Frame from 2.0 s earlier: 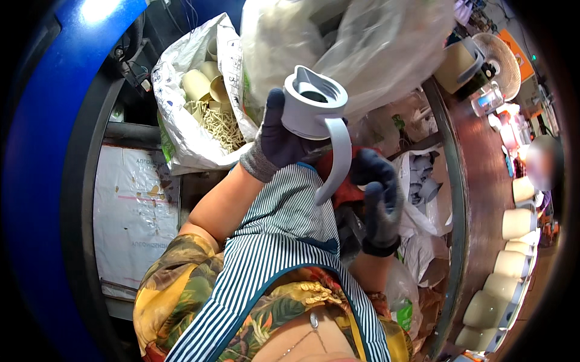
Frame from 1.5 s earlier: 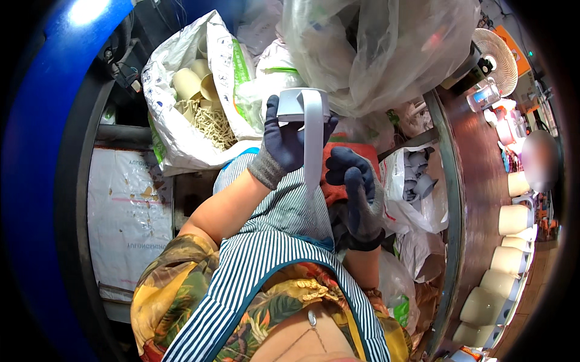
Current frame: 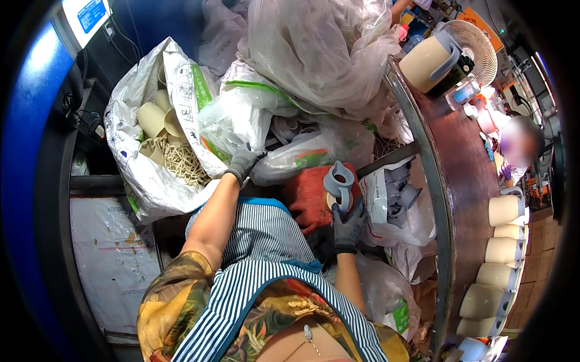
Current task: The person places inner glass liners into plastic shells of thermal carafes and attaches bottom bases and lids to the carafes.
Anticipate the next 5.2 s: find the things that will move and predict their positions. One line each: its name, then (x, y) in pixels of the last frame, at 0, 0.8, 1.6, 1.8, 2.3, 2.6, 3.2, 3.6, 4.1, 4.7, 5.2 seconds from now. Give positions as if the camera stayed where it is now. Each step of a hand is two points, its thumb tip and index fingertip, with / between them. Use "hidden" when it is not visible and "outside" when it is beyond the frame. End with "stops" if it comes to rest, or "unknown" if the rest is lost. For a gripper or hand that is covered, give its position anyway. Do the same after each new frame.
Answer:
clear plastic bag of gray bases: (276, 134) (284, 139) (297, 114) (289, 108) (293, 117) (291, 118) (292, 143) (292, 144) (288, 143) (278, 143) (265, 178)
left hand: (264, 152)/(255, 148) (274, 137)/(277, 127) (263, 76)/(259, 70) (261, 127)/(272, 110) (253, 70)/(246, 58) (226, 147)/(227, 144) (231, 85)/(246, 85) (230, 87)/(243, 85) (229, 91)/(240, 89) (195, 82)/(195, 78) (245, 104)/(243, 90)
right hand: (337, 206)/(358, 198) (282, 173)/(283, 168) (279, 180)/(280, 173) (294, 124)/(288, 126) (357, 77)/(358, 83) (336, 79)/(343, 79) (322, 130)/(321, 112) (324, 142)/(322, 120) (317, 146)/(315, 125) (313, 158)/(312, 134) (324, 162)/(325, 144)

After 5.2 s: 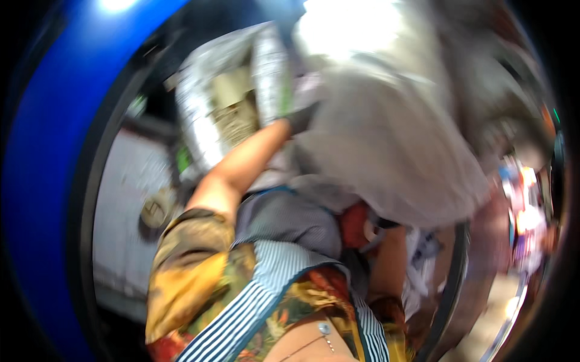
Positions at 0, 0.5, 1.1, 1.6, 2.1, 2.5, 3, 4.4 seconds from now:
clear plastic bag of gray bases: (322, 186) (334, 166) (342, 166) (362, 168) (353, 173) (343, 182) (337, 160) (362, 174)
cream plastic carafe shell: (157, 211) (157, 211) (160, 206) (210, 201) (301, 236) (299, 255) (298, 250) (284, 237)
small cream plastic sprue: hidden (145, 217) hidden hidden (312, 243) (312, 263) hidden hidden
left hand: (325, 113)/(326, 100) (218, 153)/(209, 140) (165, 224)/(166, 208) (194, 209)/(188, 183) (303, 268)/(308, 249) (313, 257)/(312, 245) (266, 166)/(276, 172) (280, 201)/(294, 203)
right hand: (377, 190)/(383, 174) (396, 185)/(402, 171) (384, 178)/(389, 158) (373, 187)/(377, 165) (369, 189)/(374, 170) (371, 191)/(375, 172) (370, 195)/(373, 186) (369, 276)/(366, 257)

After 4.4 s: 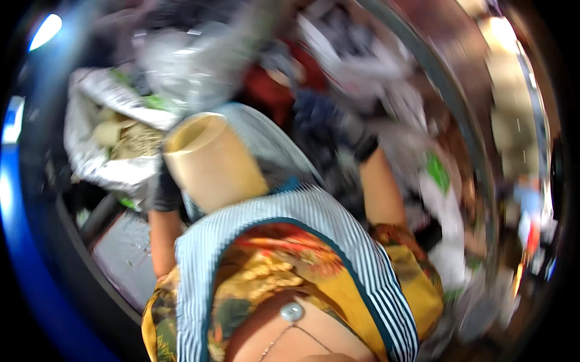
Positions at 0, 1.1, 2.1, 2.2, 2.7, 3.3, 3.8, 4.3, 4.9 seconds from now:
cream plastic carafe shell: (213, 163) (212, 191) (227, 164) (223, 164) (224, 162) (229, 160) (222, 157) (229, 157) (231, 164)
gray carafe top with spout and handle: hidden hidden (278, 107) (265, 104) (209, 99) (208, 101) (211, 95) (213, 97) (217, 112)
left hand: (168, 144)/(189, 131) (160, 154)/(189, 143) (190, 132)/(203, 117) (196, 133)/(206, 116) (180, 129)/(195, 114) (191, 106)/(206, 90) (175, 107)/(195, 92) (195, 123)/(192, 100) (206, 134)/(210, 116)
right hand: (320, 112)/(302, 100) (341, 206)/(342, 201) (315, 130)/(314, 106) (306, 124)/(301, 99) (246, 80)/(239, 82) (234, 81)/(236, 86) (238, 75)/(236, 80) (241, 79)/(238, 85) (243, 98)/(245, 99)

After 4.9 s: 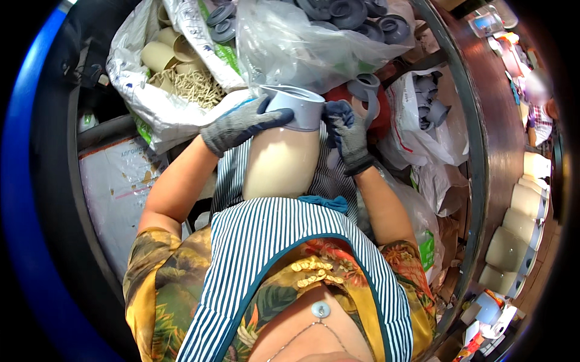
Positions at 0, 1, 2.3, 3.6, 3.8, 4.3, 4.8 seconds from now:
gray carafe top with spout and handle: (365, 91) (503, 111) (515, 172) stops
cream plastic carafe shell: (282, 161) (339, 107) (394, 75) (227, 113) (222, 101) (238, 125) (254, 128)
gray carafe top with spout and handle: (295, 108) (338, 56) (384, 92) (173, 132) (167, 131) (182, 158) (192, 150)
round gray carafe base: hidden hidden hidden (382, 18) (322, 127) (319, 117) (325, 111)
left hand: (274, 121)/(288, 107) (332, 73)/(320, 47) (383, 115)/(380, 65) (164, 124)/(158, 109) (154, 117)/(148, 104) (167, 135)/(171, 120) (179, 117)/(190, 102)
right hand: (325, 109)/(325, 109) (510, 116)/(514, 118) (405, 79)/(430, 54) (395, 28)/(412, 12) (338, 121)/(346, 101) (323, 142)/(327, 114) (336, 142)/(330, 108)

